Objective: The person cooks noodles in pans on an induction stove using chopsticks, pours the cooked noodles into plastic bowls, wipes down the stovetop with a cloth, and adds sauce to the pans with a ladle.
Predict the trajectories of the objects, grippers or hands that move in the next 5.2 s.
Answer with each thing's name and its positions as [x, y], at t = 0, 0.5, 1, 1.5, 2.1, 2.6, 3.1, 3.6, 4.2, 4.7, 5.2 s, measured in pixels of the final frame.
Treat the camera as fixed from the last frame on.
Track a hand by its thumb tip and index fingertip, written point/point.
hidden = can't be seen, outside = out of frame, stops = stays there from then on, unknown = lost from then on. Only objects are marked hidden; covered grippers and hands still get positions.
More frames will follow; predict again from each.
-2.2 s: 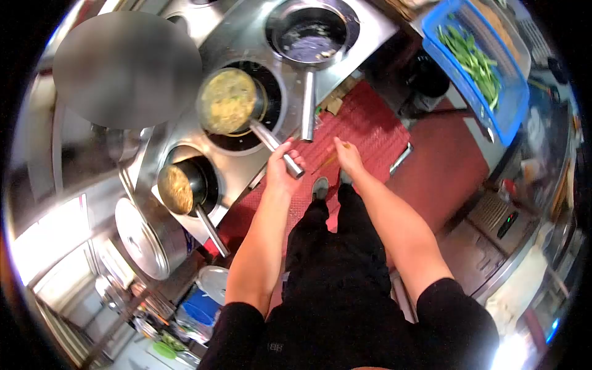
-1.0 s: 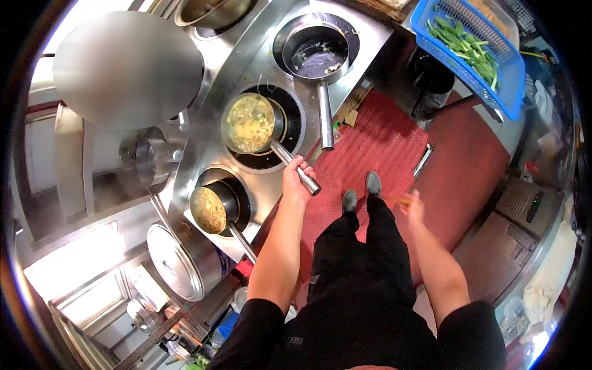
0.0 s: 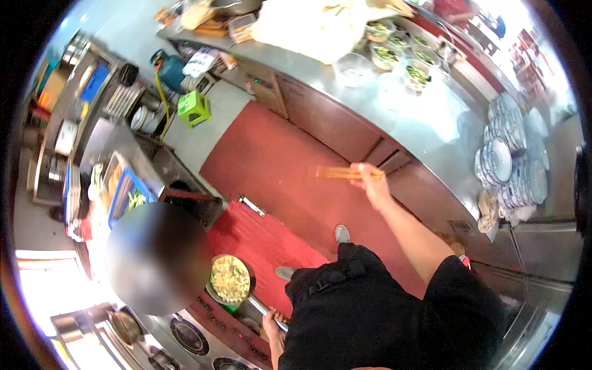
steel saucepan with long handle: [230, 280] [318, 120] [414, 80] [447, 89] [459, 97] [459, 94] [463, 100] [464, 104] [458, 91] [442, 77] [434, 77]
pair of long wooden chopsticks: [348, 173] [429, 107] [470, 133] [471, 130] [493, 106] [491, 123] [481, 132] [478, 139] [474, 150] [486, 147] [478, 135]
left hand: [273, 309]/[271, 308] [332, 191]/[327, 187] [400, 118]/[397, 115] [436, 119]/[432, 119] [443, 120]/[439, 120] [438, 114]/[437, 112] [434, 112]/[432, 106] [432, 108]/[431, 101] [429, 106]/[427, 100] [421, 104]/[418, 102] [416, 107]/[414, 105]
right hand: [362, 167]/[354, 166] [441, 109]/[435, 108] [478, 140]/[476, 137] [479, 135]/[475, 132] [499, 111]/[496, 107] [497, 127]/[494, 122] [488, 138]/[485, 134] [488, 149]/[486, 146] [485, 162]/[483, 160] [498, 159]/[496, 156] [487, 141]/[483, 138]

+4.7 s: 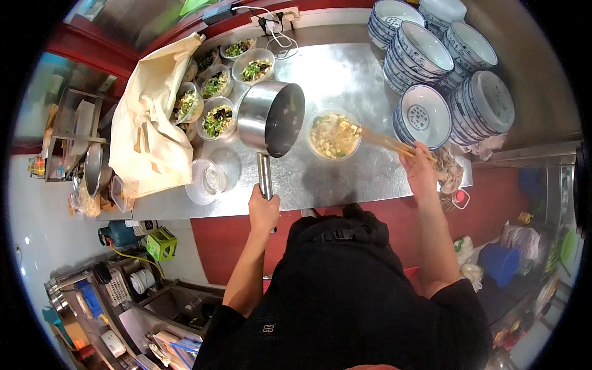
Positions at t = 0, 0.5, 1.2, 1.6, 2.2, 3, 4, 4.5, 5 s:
steel saucepan with long handle: [271, 118] [264, 132] [266, 131] [268, 130] [290, 125] [285, 123] [261, 156] [248, 170] [248, 161]
pair of long wooden chopsticks: [393, 144] [369, 155] [376, 135] [390, 147] [368, 144] [344, 158] [384, 147] [381, 142] [379, 127]
left hand: [273, 196]/[269, 195] [270, 208]/[267, 207] [273, 208]/[269, 207] [274, 206]/[270, 204] [279, 203]/[274, 201] [287, 201]/[283, 198] [268, 222]/[264, 219] [268, 224]/[270, 220] [276, 172]/[275, 169]
right hand: [419, 150]/[414, 143] [385, 154]/[379, 149] [394, 138]/[389, 131] [407, 151]/[402, 143] [390, 150]/[383, 143] [369, 154]/[358, 148] [407, 151]/[399, 146] [410, 141]/[402, 137] [373, 125]/[378, 127]

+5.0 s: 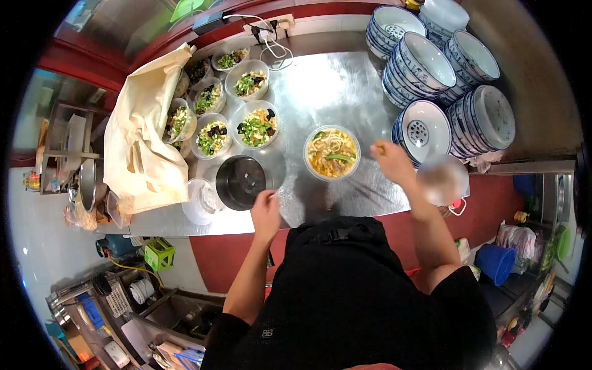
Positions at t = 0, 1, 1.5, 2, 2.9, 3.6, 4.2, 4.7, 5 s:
steel saucepan with long handle: [240, 182] [240, 182] [240, 182] [240, 182] [260, 248] [308, 365] outside outside outside
pair of long wooden chopsticks: [380, 150] [357, 48] [348, 24] [338, 33] [232, 209] [268, 296] [293, 342] outside outside
clear plastic bowl: [332, 153] [312, 22] outside outside outside hidden hidden hidden hidden
clear plastic bowl: [200, 201] [200, 201] [200, 201] [200, 201] [200, 201] [256, 166] hidden hidden hidden
left hand: [275, 196]/[273, 192] [285, 26]/[287, 32] outside [212, 179]/[211, 178] [275, 305]/[273, 299] [333, 360]/[335, 360] outside outside outside
right hand: [374, 149]/[378, 148] [342, 18]/[345, 20] outside outside [234, 215]/[224, 199] [278, 183]/[272, 170] [282, 347]/[291, 339] outside outside

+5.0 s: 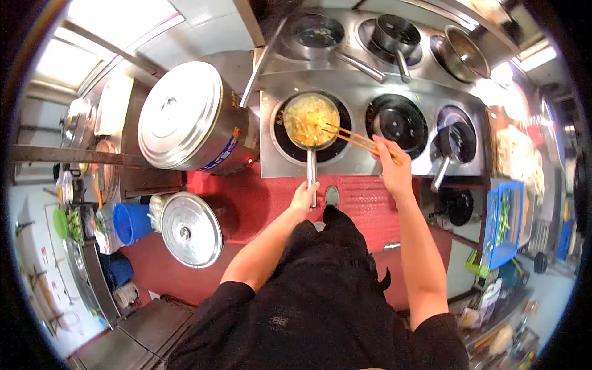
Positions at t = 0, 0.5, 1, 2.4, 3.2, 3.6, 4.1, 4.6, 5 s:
pair of long wooden chopsticks: [361, 142] [318, 114] [323, 113] [333, 130] [308, 119] [332, 143] [338, 106] [363, 140] [353, 148]
left hand: [318, 183]/[317, 186] [315, 179]/[316, 186] [310, 181]/[312, 187] [308, 181]/[310, 187] [302, 186]/[307, 192] stops
right hand: [381, 146]/[376, 140] [323, 114]/[319, 109] [335, 120]/[330, 115] [340, 127]/[333, 122] [325, 119]/[321, 115] [346, 142]/[341, 137] [345, 107]/[341, 101] [365, 140]/[360, 134] [355, 146]/[351, 139]

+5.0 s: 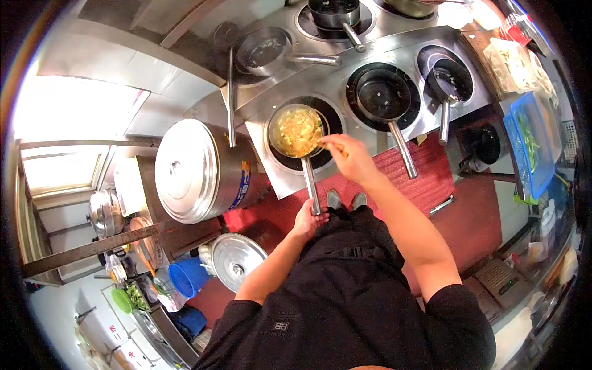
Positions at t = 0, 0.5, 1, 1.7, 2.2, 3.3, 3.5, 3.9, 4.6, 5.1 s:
steel saucepan with long handle: [296, 130] [299, 131] [308, 132] [318, 136] [313, 144] [454, 346] outside outside outside outside
pair of long wooden chopsticks: [331, 146] [359, 147] [371, 205] [384, 253] [391, 282] outside outside outside outside outside
left hand: [311, 197]/[321, 202] [316, 197]/[323, 199] [323, 187]/[329, 186] [324, 189]/[335, 187] [322, 188]/[313, 193] [414, 349]/[414, 348] outside/[429, 368] outside outside outside
right hand: [332, 144]/[326, 138] [378, 152]/[371, 146] [389, 202]/[381, 204] [359, 167]/[360, 160] [399, 284]/[391, 280] outside outside outside outside outside

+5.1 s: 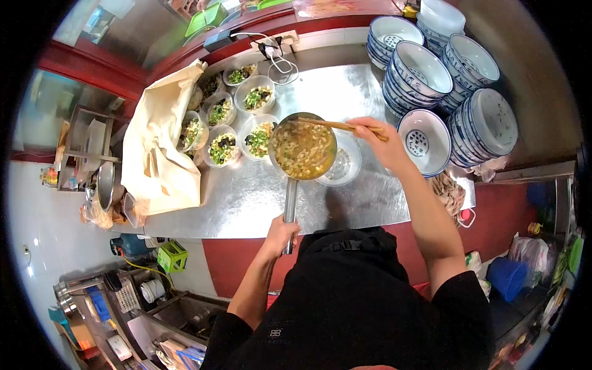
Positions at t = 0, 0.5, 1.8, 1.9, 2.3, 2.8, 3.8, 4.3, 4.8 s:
steel saucepan with long handle: [302, 146] [302, 141] [317, 138] [314, 136] [307, 137] [278, 141] [229, 206] [221, 202] [219, 202]
pair of long wooden chopsticks: [342, 127] [369, 146] [380, 178] [380, 177] [376, 176] [385, 168] [357, 158] [373, 169] [392, 169]
left hand: [298, 227]/[296, 226] [293, 218]/[291, 216] [280, 211]/[275, 204] [279, 212]/[274, 205] [278, 217]/[274, 211] [274, 223]/[270, 221] [267, 252]/[264, 250] [253, 243]/[254, 240] [256, 212]/[257, 209]
right hand: [362, 128]/[352, 123] [380, 144]/[371, 140] [402, 181]/[396, 174] [402, 181]/[397, 175] [402, 181]/[396, 175] [414, 174]/[408, 167] [373, 164]/[368, 159] [396, 173]/[390, 166] [430, 168]/[420, 165]

